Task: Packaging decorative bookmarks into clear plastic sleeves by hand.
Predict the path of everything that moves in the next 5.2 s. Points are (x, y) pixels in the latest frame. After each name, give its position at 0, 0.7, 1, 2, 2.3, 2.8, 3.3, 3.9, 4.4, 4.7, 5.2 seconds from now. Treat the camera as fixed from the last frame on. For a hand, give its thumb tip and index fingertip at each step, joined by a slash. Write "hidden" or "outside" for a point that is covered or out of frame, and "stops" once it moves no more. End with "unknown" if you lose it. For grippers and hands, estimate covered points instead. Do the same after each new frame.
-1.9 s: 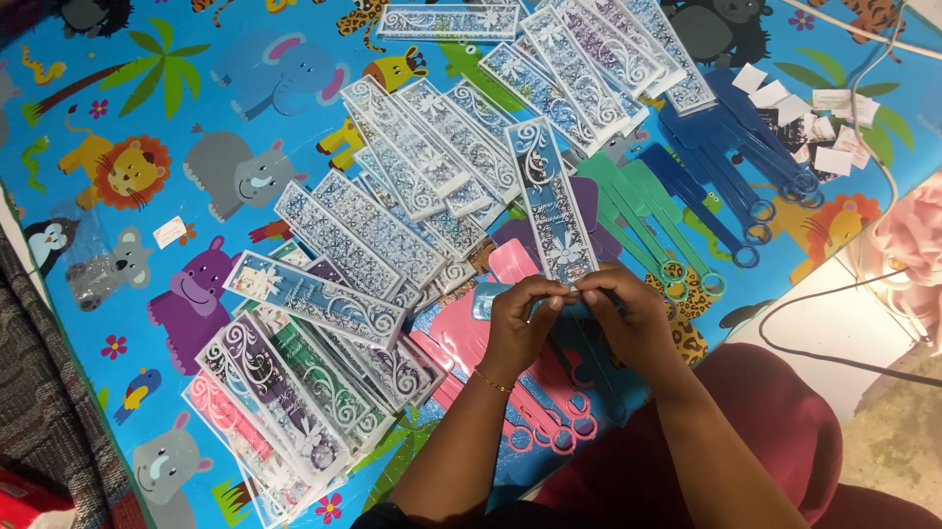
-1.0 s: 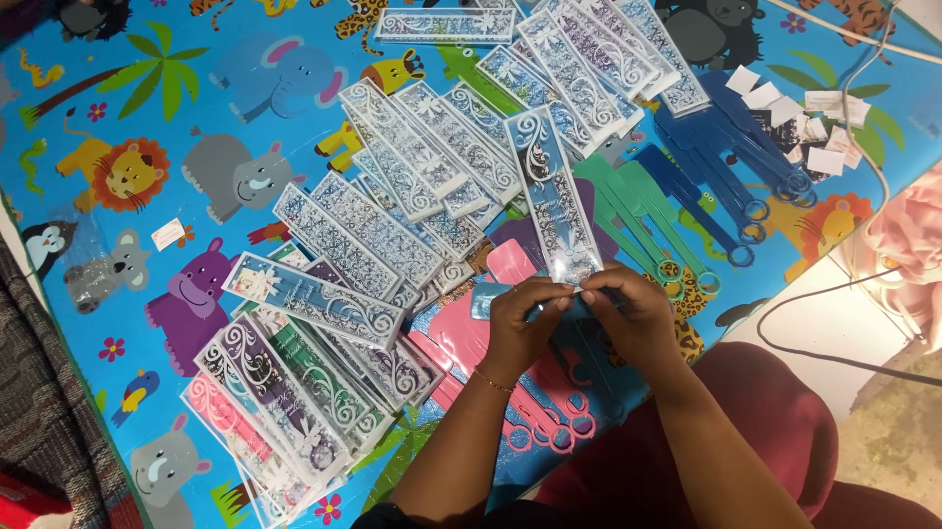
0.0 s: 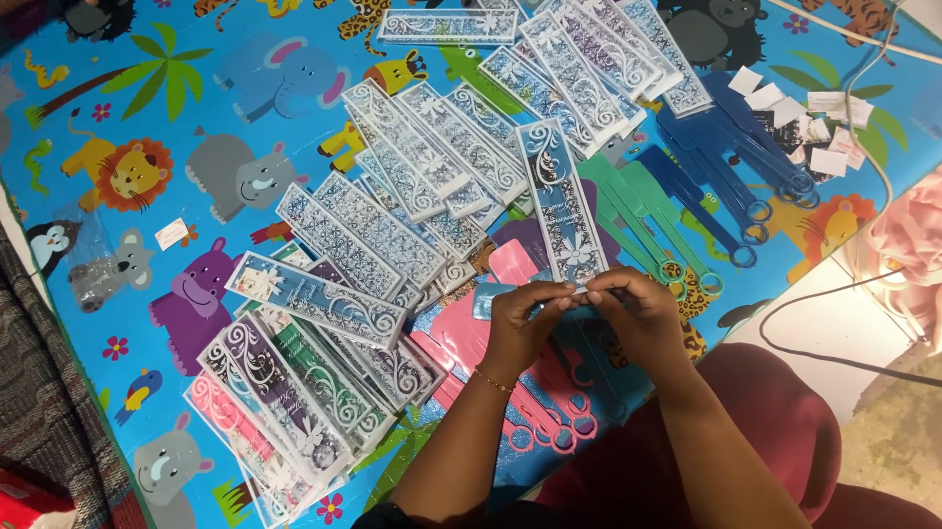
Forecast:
blue bookmark in clear sleeve with white scrollwork: (561, 204) (576, 194) (577, 187) (560, 202) (527, 280) (551, 276) (592, 268) (590, 272) (593, 276) (594, 277) (595, 288)
left hand: (572, 297)/(578, 287) (563, 292)/(572, 282) (562, 289)/(569, 280) (537, 292)/(527, 247) (465, 269)/(483, 231) (466, 268)/(460, 235) (471, 271)/(479, 240) (472, 275)/(479, 243) (468, 276)/(481, 244) stops
right hand: (594, 289)/(589, 287) (587, 290)/(581, 288) (589, 291)/(583, 287) (589, 296)/(580, 295) (620, 317)/(613, 325) (652, 297)/(636, 276) (729, 279)/(666, 230) (710, 274)/(671, 246) (717, 268)/(676, 253) (720, 268)/(680, 263) (727, 280)/(690, 280)

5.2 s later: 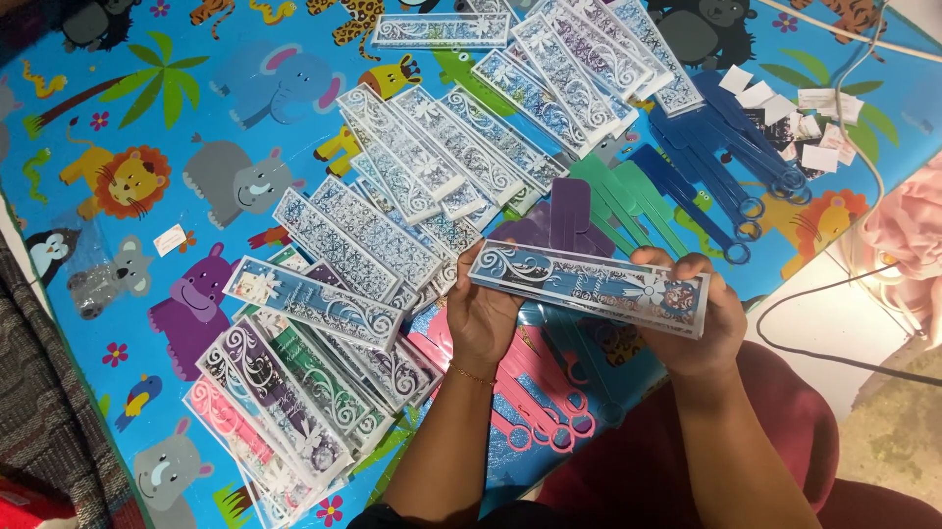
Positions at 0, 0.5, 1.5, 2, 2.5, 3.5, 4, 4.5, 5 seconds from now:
blue bookmark in clear sleeve with white scrollwork: (589, 287) (588, 289) (583, 288) (582, 284) (587, 274) (585, 273) (586, 271) (586, 270) (608, 271)
left hand: (465, 277)/(481, 249) (464, 279)/(479, 241) (458, 278)/(478, 237) (462, 280)/(478, 234) (483, 288)/(474, 230) (484, 270)/(476, 229) (473, 269)/(472, 228) (472, 271)/(499, 253) (502, 268)/(519, 262)
right hand: (718, 276)/(682, 277) (718, 280)/(682, 278) (714, 281)/(675, 276) (711, 278)/(669, 265) (716, 267)/(675, 231) (692, 259)/(655, 226) (706, 257)/(662, 234) (700, 253)/(662, 229) (717, 251)/(697, 223)

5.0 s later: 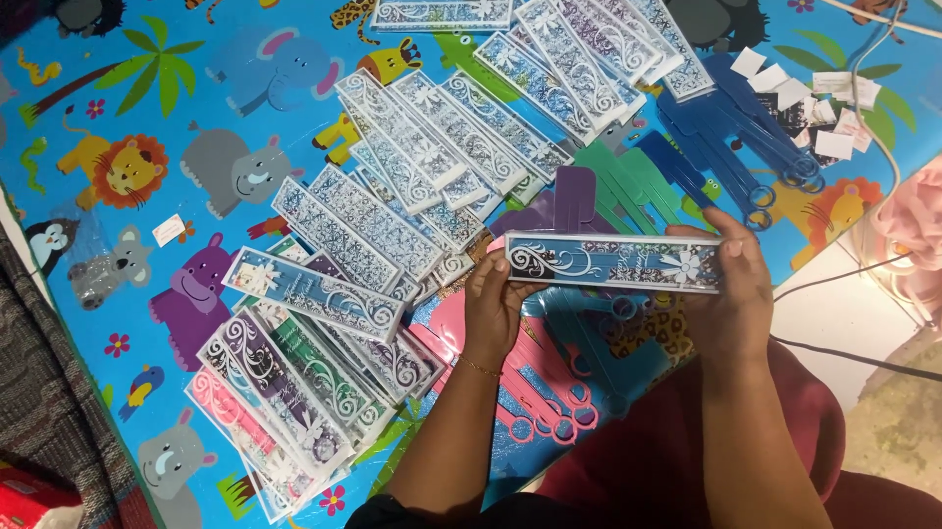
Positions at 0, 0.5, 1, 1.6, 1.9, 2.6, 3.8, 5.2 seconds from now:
blue bookmark in clear sleeve with white scrollwork: (614, 263) (619, 262) (641, 272) (643, 276) (643, 278) (642, 285) stops
left hand: (505, 260)/(523, 254) (508, 264)/(500, 227) (531, 280)/(536, 245) (529, 277)/(536, 244) (527, 274)/(539, 257) (522, 272)/(539, 267) (527, 276)/(542, 261) (527, 274)/(530, 266)
right hand: (728, 243)/(707, 213) (734, 235)/(714, 206) (757, 234)/(743, 209) (757, 244)/(744, 216) (756, 243)/(740, 215) (761, 249)/(743, 220) (768, 244)/(752, 215) (771, 251)/(754, 220)

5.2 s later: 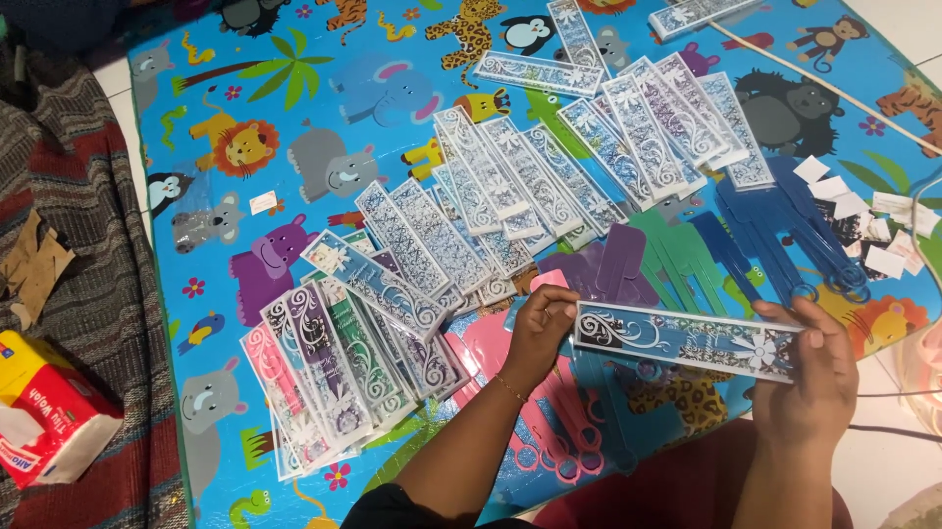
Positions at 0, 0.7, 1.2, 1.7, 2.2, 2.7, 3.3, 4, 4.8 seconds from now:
blue bookmark in clear sleeve with white scrollwork: (686, 341) (689, 346) (684, 349) (475, 346) (583, 334) (684, 323) (676, 330) (656, 336) (665, 336)
left hand: (572, 307)/(576, 301) (575, 306)/(579, 299) (568, 314)/(564, 306) (367, 360)/(385, 364) (486, 322)/(496, 320) (569, 306)/(585, 281) (563, 304)/(584, 276) (551, 301)/(566, 282) (552, 309)/(572, 291)
right hand: (810, 335)/(799, 305) (816, 347)/(804, 314) (816, 351)/(799, 316) (576, 291)/(548, 273) (688, 309)/(661, 290) (793, 351)/(792, 317) (784, 353)/(781, 314) (777, 346)/(778, 311) (766, 379)/(782, 318)

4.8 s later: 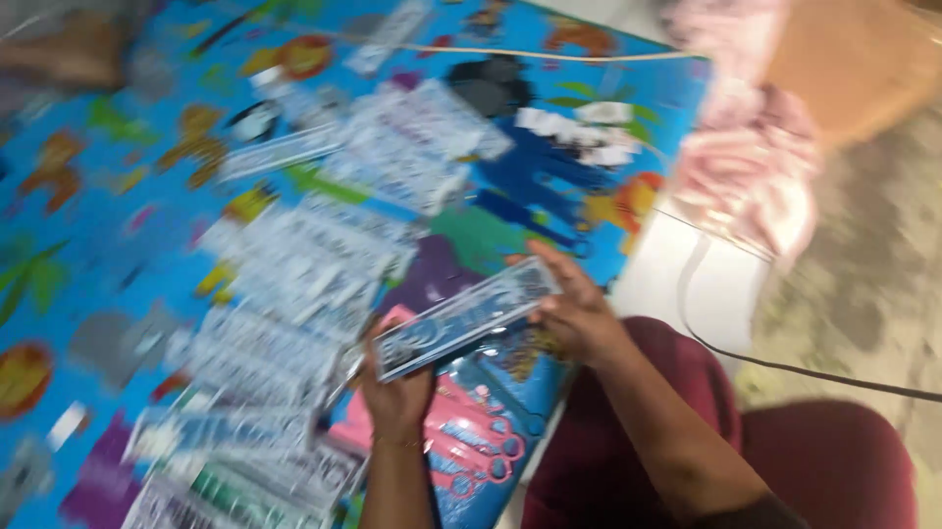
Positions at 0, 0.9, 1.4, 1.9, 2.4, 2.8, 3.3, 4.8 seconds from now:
blue bookmark in clear sleeve with white scrollwork: (467, 317) (467, 312) (471, 314) (476, 308) (489, 334) (481, 342) (484, 338) (442, 336)
left hand: (369, 357)/(382, 328) (379, 352)/(383, 327) (381, 348)/(391, 334) (383, 353)/(385, 328) (409, 337)/(413, 330) (410, 332)/(413, 333) (414, 334)/(415, 340) (366, 349)/(382, 340)
right hand: (542, 304)/(532, 247) (550, 278)/(534, 239) (551, 278)/(535, 239) (563, 280)/(550, 233) (549, 359)/(550, 285) (541, 368)/(536, 308) (548, 363)/(542, 297) (518, 306)/(517, 240)

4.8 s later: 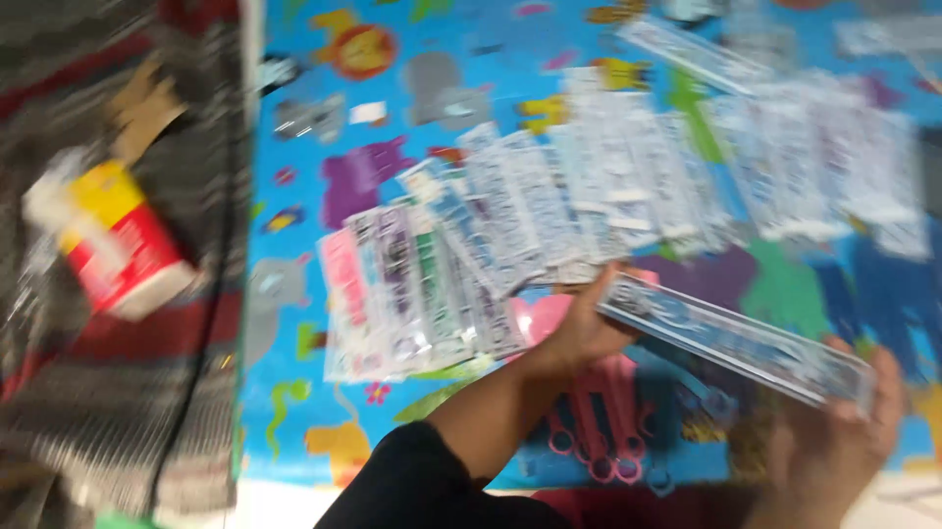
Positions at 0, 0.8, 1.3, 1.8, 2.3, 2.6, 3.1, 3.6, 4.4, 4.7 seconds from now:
blue bookmark in clear sleeve with white scrollwork: (732, 344) (701, 340) (694, 341) (494, 246) (392, 214) (379, 216) (372, 197) stops
sleeved blue bookmark with cream flower end: (459, 228) (459, 228) (459, 228) (459, 228) (460, 218) (457, 220) (463, 221) (474, 243) (435, 241) (437, 239)
left hand: (615, 265)/(639, 275) (608, 251)/(649, 272) (609, 251)/(666, 261) (624, 255)/(676, 259) (624, 256)/(675, 259) (626, 255)/(675, 257) (639, 244)/(685, 248) (637, 242)/(687, 242) (646, 242)/(694, 241) (645, 249)/(693, 249)
right hand: (840, 408)/(882, 355) (803, 411)/(841, 358) (772, 426)/(841, 383) (559, 338)/(577, 307) (454, 296)/(461, 244) (440, 298)/(455, 244) (449, 299)/(458, 269) (446, 328)/(463, 259) (431, 330)/(418, 278) (430, 339)/(410, 268)

